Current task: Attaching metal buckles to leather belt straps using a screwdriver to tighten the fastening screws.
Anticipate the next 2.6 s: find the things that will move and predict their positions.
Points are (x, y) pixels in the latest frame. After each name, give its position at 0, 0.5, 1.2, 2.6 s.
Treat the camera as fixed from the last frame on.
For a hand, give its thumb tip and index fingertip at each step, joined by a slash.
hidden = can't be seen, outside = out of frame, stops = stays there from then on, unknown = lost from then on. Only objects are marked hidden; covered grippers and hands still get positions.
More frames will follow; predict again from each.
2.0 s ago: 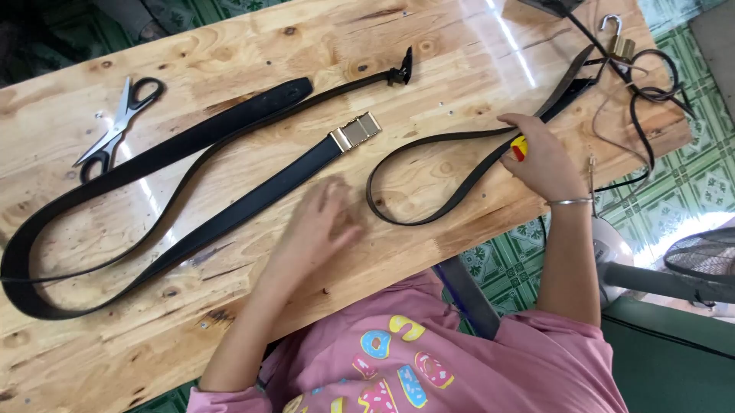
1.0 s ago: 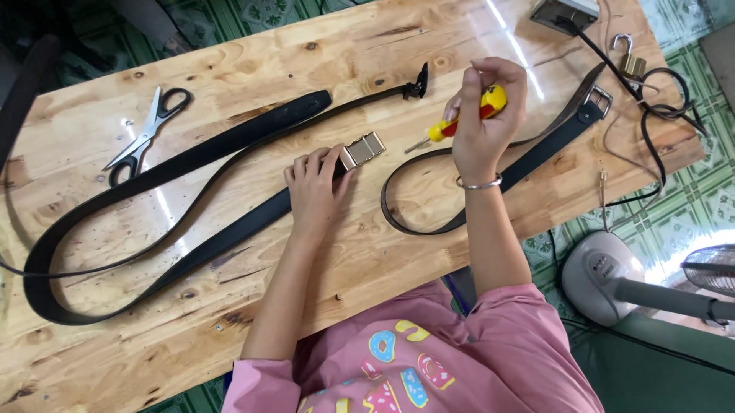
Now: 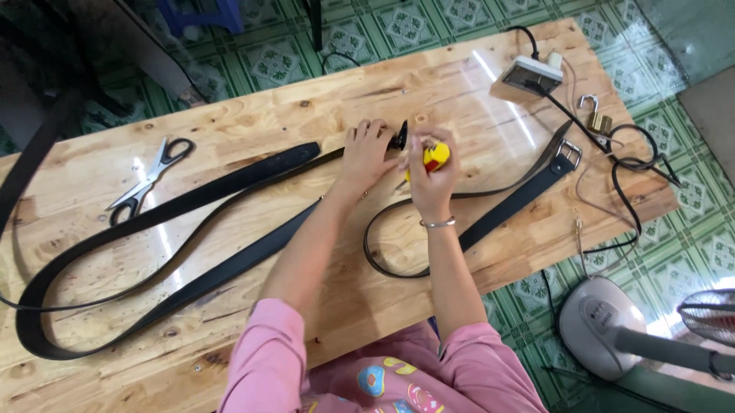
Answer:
yellow and red screwdriver: (427, 159) (452, 189) (339, 206) (349, 263)
black belt with black buckle: (167, 264) (129, 300) (49, 311) (41, 304)
left hand: (398, 163)/(390, 136) (329, 195)/(326, 166) (243, 264)/(243, 219) (259, 273)/(214, 227)
right hand: (415, 136)/(417, 131) (413, 170)/(427, 139) (293, 200)/(303, 180) (310, 267)/(306, 257)

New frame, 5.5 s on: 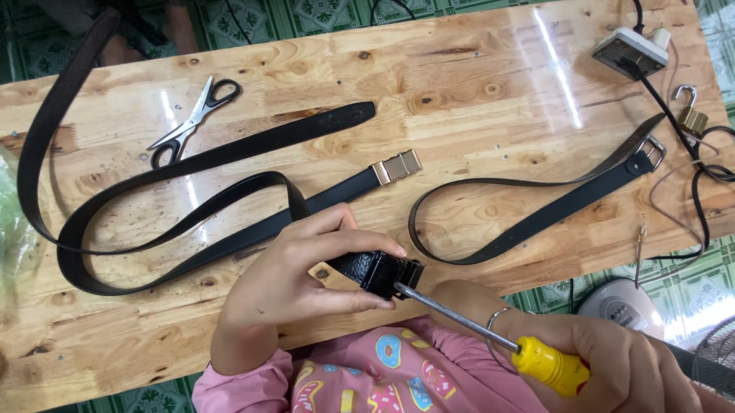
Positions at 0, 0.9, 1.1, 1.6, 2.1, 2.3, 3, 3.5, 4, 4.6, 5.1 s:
yellow and red screwdriver: (531, 357) (528, 351) (535, 343) (504, 390) (511, 374) (510, 373) (511, 378) (510, 375) (489, 355) stops
black belt with black buckle: (132, 249) (112, 255) (102, 259) (90, 262) (82, 261) (83, 260) (87, 257) (96, 253) (87, 255) (86, 254) (79, 258)
left hand: (387, 309)/(397, 251) (386, 306)/(398, 246) (379, 271)/(382, 220) (360, 236)/(348, 187) (355, 244)/(342, 192) (355, 246)/(342, 194) (337, 248)/(316, 196) (343, 252)/(320, 196) (342, 254)/(319, 198) stops
right hand: outside (641, 387)/(619, 368) (657, 388)/outside outside/(475, 404) (518, 401)/(491, 399) (519, 397)/(487, 403) (530, 401)/(484, 404) (522, 400)/(481, 395) (457, 410)/(467, 384) outside/(474, 390) (464, 412)/(470, 388)

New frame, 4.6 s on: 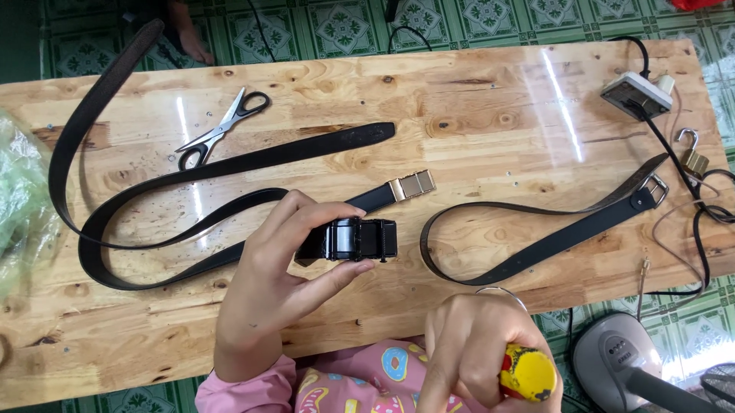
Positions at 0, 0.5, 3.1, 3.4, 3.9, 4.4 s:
yellow and red screwdriver: (517, 369) (514, 371) (511, 292) (519, 285) (531, 280) (534, 280)
left hand: (371, 265)/(355, 211) (370, 266)/(356, 211) (375, 253)/(367, 207) (372, 264)/(368, 216) (382, 285)/(382, 233) (387, 308)/(389, 252)
right hand: outside/(497, 401) outside/(493, 399) (653, 369)/(599, 348) (657, 346)/(613, 329) (680, 322)/(630, 306) (684, 309)/(633, 301)

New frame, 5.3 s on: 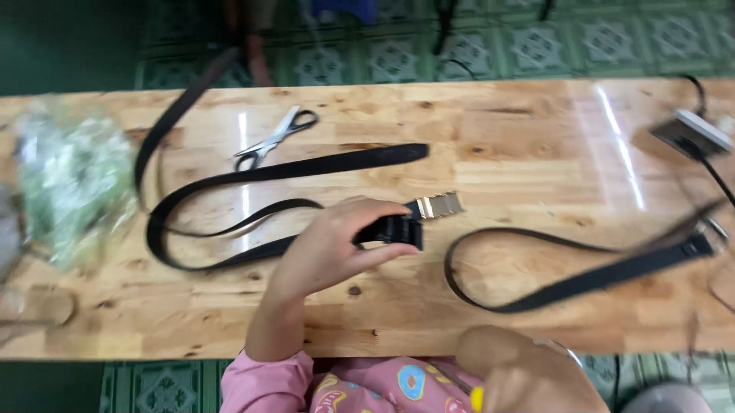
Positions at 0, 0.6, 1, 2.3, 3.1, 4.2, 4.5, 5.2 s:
yellow and red screwdriver: (480, 398) (463, 384) (455, 378) (414, 359) (488, 169) (469, 212) (453, 212) (453, 212)
black belt with black buckle: (201, 234) (225, 224) (191, 237) (185, 239) (209, 231) (203, 224) (198, 224) (211, 236)
left hand: (412, 251)/(408, 213) (416, 253)/(417, 215) (411, 263)/(409, 223) (390, 277)/(392, 233) (406, 226)/(391, 208) (397, 236)/(385, 217) (376, 232)/(363, 204) (186, 214)/(176, 201)
right hand: (537, 353)/(516, 353) outside outside outside (555, 177)/(518, 163) (483, 193)/(486, 190) (461, 198)/(470, 196) (453, 199)/(463, 195)

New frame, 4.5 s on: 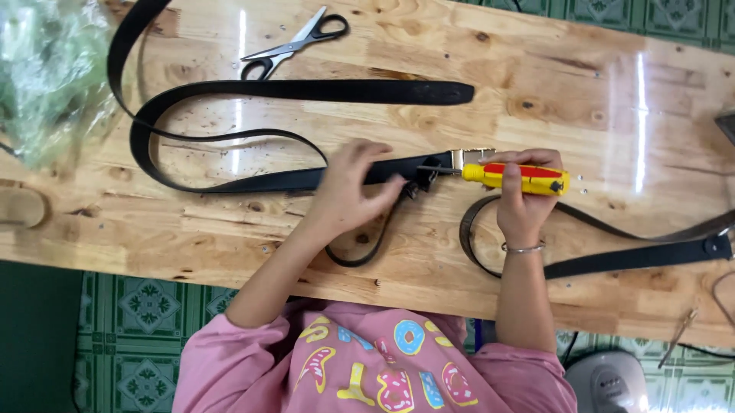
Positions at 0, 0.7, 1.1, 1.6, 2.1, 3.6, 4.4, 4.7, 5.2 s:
yellow and red screwdriver: (494, 176) (496, 176) (496, 174) (509, 176) (535, 174) (563, 77) (479, 161) (475, 178) (475, 175)
black belt with black buckle: (195, 138) (206, 153) (195, 144) (245, 165) (240, 164) (243, 132) stops
black belt with silver pin buckle: (586, 252) (586, 252) (586, 252) (586, 252) (586, 252) (603, 232) (611, 221) (616, 215) (616, 215)
left hand: (401, 183)/(392, 148) (179, 122)/(167, 104) (107, 56)/(101, 4) (402, 211)/(398, 186) (390, 168)/(401, 161) (399, 181)/(396, 158) (383, 177)/(384, 153) (387, 179)/(386, 156) (391, 176)/(389, 154)
right hand: (510, 162)/(518, 160) (501, 161)/(512, 159) (504, 160)/(514, 158) (524, 161)/(525, 160) (594, 168)/(578, 165) (624, 70)/(605, 48) (529, 155)/(505, 149) (527, 174)/(506, 168) (525, 169)/(507, 164)

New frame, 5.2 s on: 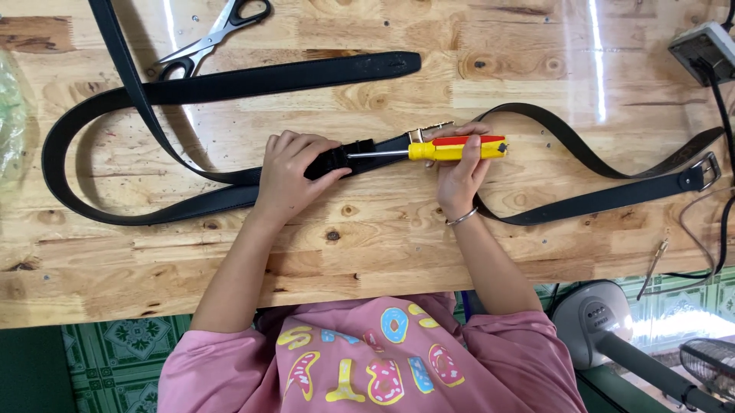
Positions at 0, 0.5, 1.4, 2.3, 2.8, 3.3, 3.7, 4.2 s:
yellow and red screwdriver: (434, 150) (433, 148) (430, 141) (420, 174) (415, 172) (414, 171) (435, 157) (382, 167)
left hand: (348, 167)/(340, 144) (349, 169)/(341, 148) (347, 169)/(339, 146) (344, 177)/(340, 152) (343, 177)/(336, 148) (341, 174)/(334, 145) (347, 173)/(345, 154) (348, 178)/(344, 161)
right hand: (484, 137)/(465, 133) (468, 125)/(456, 130) (457, 131)/(461, 124) (416, 185)/(418, 167) (407, 184)/(411, 168) (403, 184)/(408, 165) (420, 175)/(430, 156) (363, 188)/(374, 184)

